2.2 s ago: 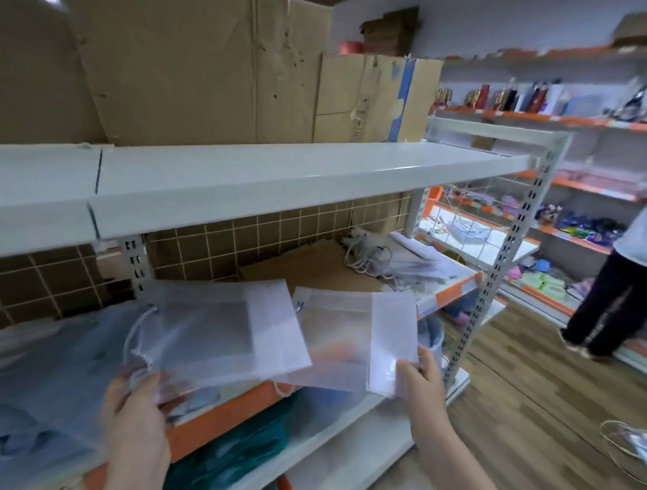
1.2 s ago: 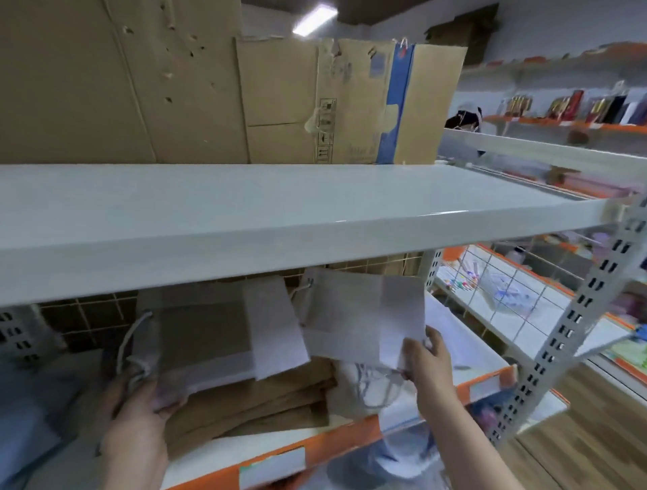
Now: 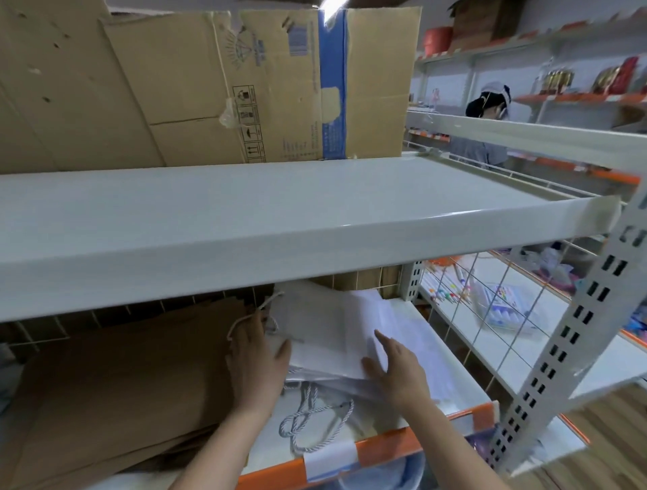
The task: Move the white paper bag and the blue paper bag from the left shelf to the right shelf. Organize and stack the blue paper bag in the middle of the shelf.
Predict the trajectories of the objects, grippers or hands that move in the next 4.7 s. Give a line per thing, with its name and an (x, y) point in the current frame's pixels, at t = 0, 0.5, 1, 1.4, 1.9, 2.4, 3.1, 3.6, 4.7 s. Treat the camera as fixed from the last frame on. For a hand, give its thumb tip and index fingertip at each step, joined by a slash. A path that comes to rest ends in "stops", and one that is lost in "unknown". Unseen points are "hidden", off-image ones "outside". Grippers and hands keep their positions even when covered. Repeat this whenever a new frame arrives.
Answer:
left hand: (286, 340)/(264, 316) (297, 355)/(283, 317) (172, 374)/(165, 345) outside outside outside unknown
right hand: (365, 354)/(377, 331) (373, 339)/(378, 333) (287, 350)/(293, 333) (137, 412)/(157, 386) outside outside outside outside outside

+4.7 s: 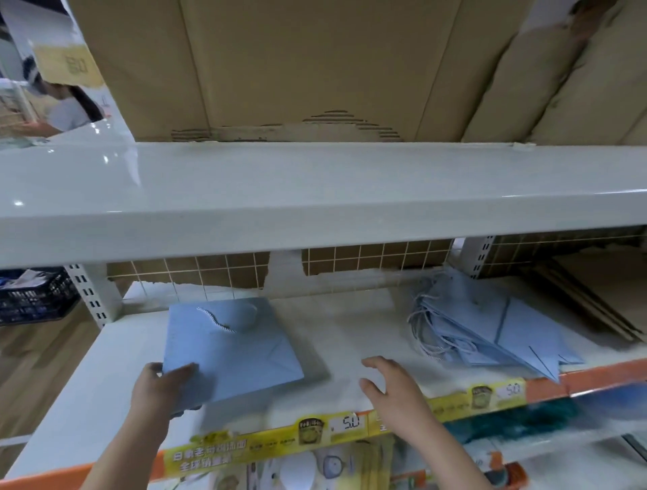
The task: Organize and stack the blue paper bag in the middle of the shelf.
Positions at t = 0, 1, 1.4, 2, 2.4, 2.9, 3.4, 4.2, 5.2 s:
blue paper bag: (231, 349) (427, 315) (473, 314) (461, 326) (466, 326) (461, 325) (477, 327) (500, 335) (479, 351)
stack of blue paper bags: (490, 328) (490, 328) (490, 328) (490, 328) (490, 328) (490, 328) (492, 332) (504, 328) (503, 335)
left hand: (199, 367)/(181, 376) (432, 341)/(409, 335) (429, 346)/(405, 340) (448, 355)/(407, 348) (442, 368)/(415, 373) (456, 346)/(454, 362) (494, 352)/(486, 370) (502, 320)/(481, 339) (493, 321)/(450, 311)
right hand: (362, 375)/(359, 357) (493, 335)/(492, 297) (537, 315)/(536, 292) (518, 326)/(516, 303) (523, 326)/(513, 309) (515, 324)/(512, 293) (520, 304)/(492, 295) (519, 304)/(491, 301) (518, 305)/(500, 289)

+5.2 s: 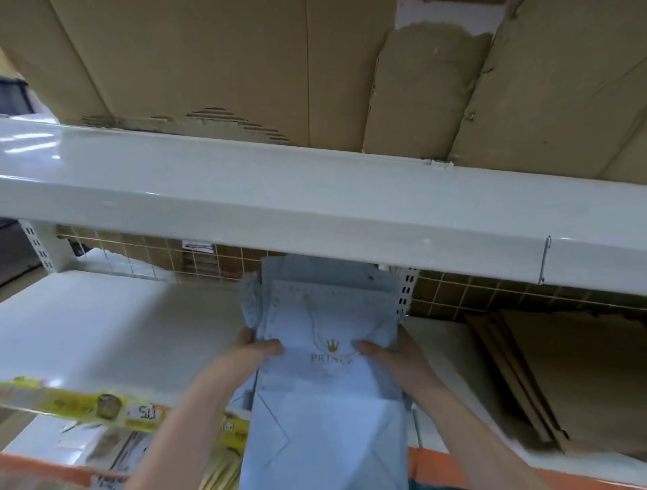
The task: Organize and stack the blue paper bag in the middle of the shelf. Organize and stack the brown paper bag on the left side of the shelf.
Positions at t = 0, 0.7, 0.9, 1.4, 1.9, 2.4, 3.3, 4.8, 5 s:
blue paper bag: (329, 389) (344, 339) (339, 336) (335, 336) (293, 355) (273, 350) hidden hidden hidden
stack of blue paper bags: (326, 374) (345, 320) (338, 319) (334, 320) (287, 353) (268, 342) (612, 360) stops
stack of brown paper bags: (571, 382) (571, 382) (571, 382) (571, 382) (571, 382) (571, 382) (571, 382) (512, 390) (511, 391)
left hand: (291, 350)/(280, 332) (310, 332)/(281, 307) unknown
right hand: (351, 345)/(359, 324) (368, 336)/(392, 317) (359, 328)/(389, 309) (362, 346)/(383, 319) (315, 387)/(332, 354) (308, 376)/(312, 351) (640, 381)/(638, 376) (598, 383)/(611, 400) (580, 367)/(586, 391)

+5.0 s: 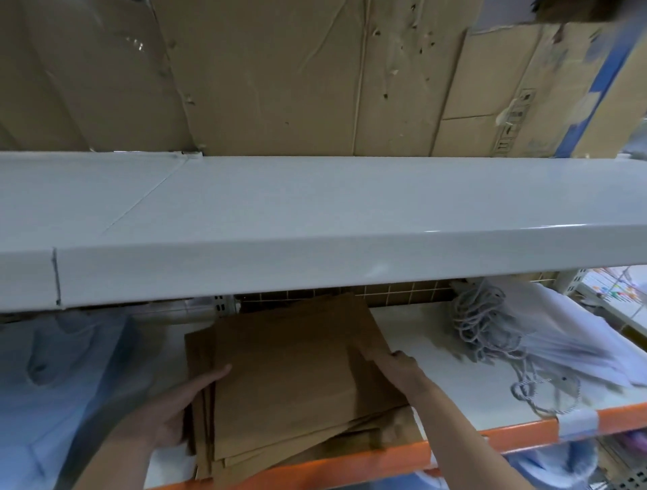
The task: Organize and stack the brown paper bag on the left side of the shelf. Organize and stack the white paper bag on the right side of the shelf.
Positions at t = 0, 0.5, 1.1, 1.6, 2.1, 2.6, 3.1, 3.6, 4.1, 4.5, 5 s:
stack of brown paper bags: (298, 382) (305, 359) (287, 367) (285, 363) (285, 361) (257, 387) (259, 386) (339, 362) (454, 353) stops
stack of white translucent bags: (551, 331) (551, 331) (551, 331) (551, 331) (551, 331) (551, 331) (551, 331) (551, 331) (519, 327) (511, 332) (520, 329)
left hand: (237, 373)/(237, 389) (254, 347)/(244, 339) (234, 395)/(202, 356) (239, 395)/(211, 375) (245, 373)/(210, 347) (223, 383)/(201, 389) (223, 376)/(221, 347) (358, 339)/(327, 330) (509, 282)/(485, 309) (508, 303)/(498, 315) (539, 323)/(531, 327)
right hand: (357, 341)/(386, 356) (367, 345)/(382, 332) (377, 361)/(374, 328) (347, 377)/(360, 338) (345, 361)/(366, 331) (326, 369)/(340, 367) (324, 362)/(345, 337) (438, 318)/(435, 303) (603, 327)/(609, 333) (603, 321)/(623, 342) (600, 328)/(600, 309)

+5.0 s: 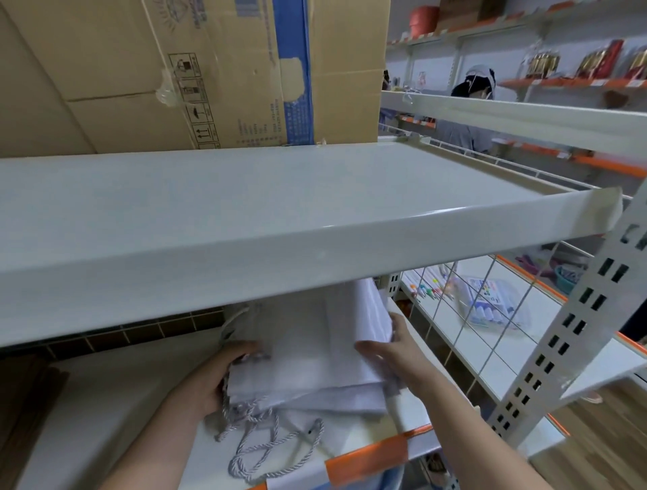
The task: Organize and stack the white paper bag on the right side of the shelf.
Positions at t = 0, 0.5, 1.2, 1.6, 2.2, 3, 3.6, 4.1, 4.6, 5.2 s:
stack of white translucent bags: (308, 349) (253, 372) (244, 378) (245, 390) (241, 376) (231, 367) (245, 377) (247, 375) (262, 377) (228, 373)
left hand: (266, 356)/(267, 359) (194, 424)/(191, 411) (183, 432)/(171, 404) (211, 387)/(197, 367) (169, 417)/(137, 357) (319, 379)/(310, 289) (188, 426)/(180, 390) (180, 400)/(152, 347) (202, 423)/(196, 349) (166, 360)/(165, 344)
right hand: (357, 348)/(376, 319) (312, 363)/(316, 322) (295, 375)/(298, 351) (299, 371)/(299, 349) (304, 369)/(298, 338) (297, 365)/(291, 335) (299, 379)/(288, 350) (304, 383)/(290, 352) (318, 380)/(302, 355) (275, 346)/(273, 326)

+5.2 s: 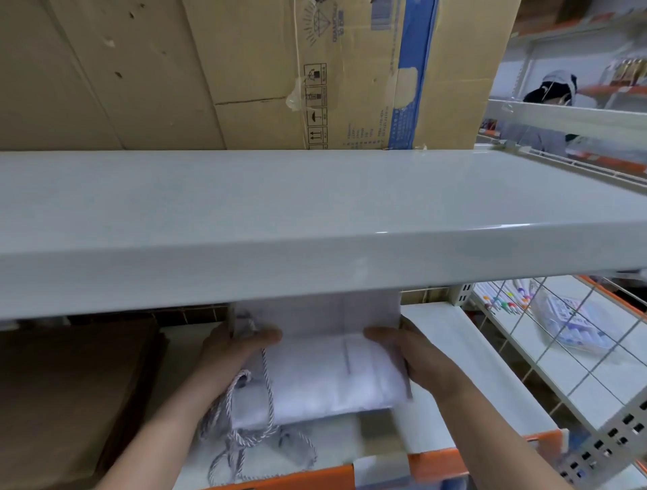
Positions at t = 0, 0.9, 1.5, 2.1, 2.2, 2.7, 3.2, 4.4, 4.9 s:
stack of white translucent bags: (318, 359) (308, 363) (312, 364) (315, 375) (316, 374) (319, 365) (319, 361) (346, 359) (345, 363)
left hand: (279, 337)/(268, 324) (260, 328)/(267, 342) (280, 331)/(280, 342) (275, 360)/(281, 369) (286, 356)/(272, 367) (257, 353)/(253, 361) (248, 351)/(271, 369) (256, 366)/(249, 387) (251, 384)/(251, 393)
right hand: (366, 339)/(360, 320) (336, 346)/(364, 323) (346, 342)/(373, 348) (338, 332)/(355, 322) (338, 335)/(358, 331) (342, 333)/(365, 326) (348, 334)/(378, 333) (379, 335)/(402, 344) (376, 342)/(396, 341)

